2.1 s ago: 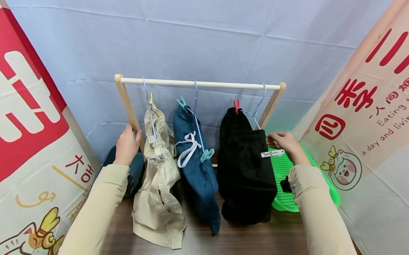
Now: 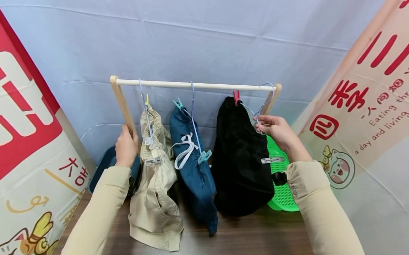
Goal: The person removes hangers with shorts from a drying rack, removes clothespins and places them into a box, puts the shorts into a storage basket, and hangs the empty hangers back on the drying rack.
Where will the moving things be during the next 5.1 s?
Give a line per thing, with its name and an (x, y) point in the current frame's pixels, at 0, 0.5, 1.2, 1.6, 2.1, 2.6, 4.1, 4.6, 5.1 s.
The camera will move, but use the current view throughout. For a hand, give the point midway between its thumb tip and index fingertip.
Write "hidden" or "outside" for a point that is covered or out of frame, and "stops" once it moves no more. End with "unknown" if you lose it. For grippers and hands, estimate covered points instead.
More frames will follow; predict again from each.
black shorts: (242, 161) (244, 163) (248, 166) (255, 167) (272, 166) (298, 166) hidden (307, 154) (293, 164)
light blue wire hanger: (256, 116) (263, 125) (282, 129) (304, 132) (342, 136) (379, 146) hidden (363, 149) (340, 153)
red clothespin: (236, 98) (228, 106) (242, 110) (263, 110) (308, 106) (353, 104) hidden (345, 108) (308, 124)
white clothespin: (272, 160) (284, 165) hidden hidden hidden hidden hidden (340, 189) hidden
right hand: (260, 121) (267, 130) (288, 127) (313, 129) (352, 132) (390, 143) unknown

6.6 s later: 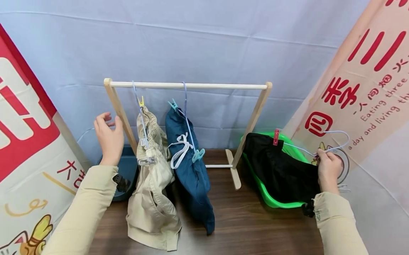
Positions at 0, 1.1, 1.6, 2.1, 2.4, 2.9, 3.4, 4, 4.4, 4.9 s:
black shorts: (281, 170) (276, 172) (276, 173) (274, 174) (275, 175) stops
light blue wire hanger: (317, 154) (301, 152) (293, 151) (283, 154) (286, 156) (286, 157) (287, 158) (291, 156) (293, 157) (301, 157)
red clothespin: (276, 137) (261, 141) (253, 142) (244, 149) (245, 155) (244, 160) (245, 163) (247, 160) (244, 156) (240, 151)
white clothespin: (343, 188) (336, 180) (330, 178) (329, 171) (329, 167) (328, 167) (326, 167) hidden hidden hidden
left hand: (120, 114) (235, 138) (257, 156) (249, 156) (249, 156) (250, 160) (251, 161) (248, 156) (243, 153) (242, 149)
right hand: (321, 152) (308, 150) (298, 149) (287, 155) (289, 155) (288, 158) (289, 158) (294, 157) (295, 157) (304, 156)

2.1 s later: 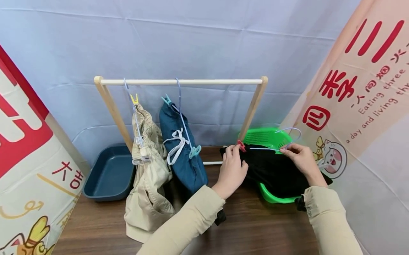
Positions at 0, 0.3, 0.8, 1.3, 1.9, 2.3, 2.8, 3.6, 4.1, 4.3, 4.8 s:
black shorts: (272, 170) (273, 171) (275, 173) (272, 174) (273, 174) (274, 174) (275, 173) (280, 164) (281, 160) (279, 159) (276, 161)
light blue wire hanger: (281, 149) (283, 152) (283, 153) (284, 154) (288, 152) (290, 153) (298, 152) (321, 150) (321, 148) (319, 146) (310, 146)
red clothespin: (241, 146) (242, 152) (241, 157) (242, 160) (244, 157) (241, 153) (237, 147) (237, 142) (244, 142) (247, 141) (247, 127)
white clothespin: (327, 166) (326, 162) (325, 162) (323, 162) hidden hidden hidden (343, 183) (343, 186) (341, 186) (336, 185)
left hand: (246, 152) (246, 153) (247, 156) (248, 158) (245, 153) (240, 150) (239, 146) (238, 141) (244, 141) (248, 140) (246, 128)
right hand: (285, 150) (287, 151) (286, 154) (286, 154) (292, 153) (292, 153) (302, 151) (326, 146) (327, 146) (323, 145) (315, 144)

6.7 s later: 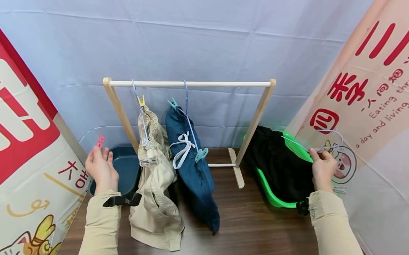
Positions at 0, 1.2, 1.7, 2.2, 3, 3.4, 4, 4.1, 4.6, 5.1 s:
light blue wire hanger: (311, 151) (308, 151) (308, 150) (309, 151) (314, 152) (321, 153) (326, 154) (327, 154) (327, 155) (314, 153)
red clothespin: (100, 143) (121, 182) (125, 185) (128, 187) stops
white clothespin: (339, 190) (339, 189) (339, 189) (339, 188) (342, 191) (345, 192) (348, 194) (349, 194) (350, 192) (344, 183)
left hand: (100, 146) (125, 181) (128, 186) (128, 187) (121, 178) (110, 158) (111, 126) (113, 123) (137, 118) (175, 127)
right hand: (314, 148) (313, 148) (312, 148) (313, 148) (318, 149) (326, 150) (332, 152) (333, 152) (333, 153) (321, 151)

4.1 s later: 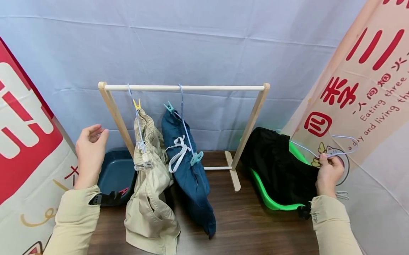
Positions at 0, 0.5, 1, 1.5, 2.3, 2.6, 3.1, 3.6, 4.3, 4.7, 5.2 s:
black shorts: (281, 168) (280, 171) (277, 173) (275, 174) (274, 179) (273, 179) (272, 179) (272, 179) (276, 180) (275, 178) (273, 177)
light blue wire hanger: (320, 156) (320, 157) (308, 155) (300, 154) (282, 156) (280, 157) (284, 158) (284, 156) (281, 158) (274, 155) (270, 149)
white clothespin: (342, 196) (342, 193) (337, 185) (331, 179) (321, 171) (320, 169) (320, 165) (316, 163) (312, 162) (311, 160) (311, 155)
left hand: (108, 126) (132, 122) (170, 130) (213, 143) (258, 172) (249, 165) (246, 168) (246, 170) (242, 171) (238, 169) (234, 164)
right hand: (326, 154) (326, 155) (314, 153) (304, 151) (286, 155) (285, 156) (287, 156) (292, 149) (325, 162) (316, 164) (316, 160)

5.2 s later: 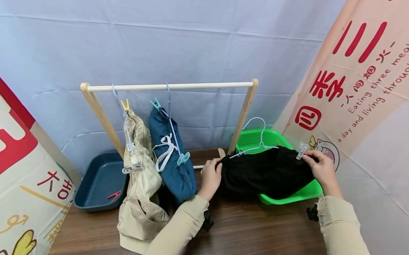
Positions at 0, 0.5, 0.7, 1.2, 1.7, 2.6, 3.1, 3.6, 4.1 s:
black shorts: (266, 174) (262, 169) (261, 168) (260, 170) (260, 177) (258, 179) (257, 179) (259, 174) (264, 168)
light blue wire hanger: (261, 145) (250, 138) (244, 137) (236, 139) (228, 149) (222, 152) (221, 153) (229, 145) (257, 136)
white clothespin: (302, 150) (292, 144) (285, 144) (274, 146) (265, 151) (258, 156) (256, 156) (252, 148) (244, 139)
left hand: (226, 162) (229, 152) (238, 151) (255, 158) (264, 149) (266, 154) (260, 155) (253, 147) (248, 139)
right hand: (307, 155) (299, 149) (292, 148) (282, 151) (273, 156) (270, 156) (271, 158) (281, 154) (301, 153)

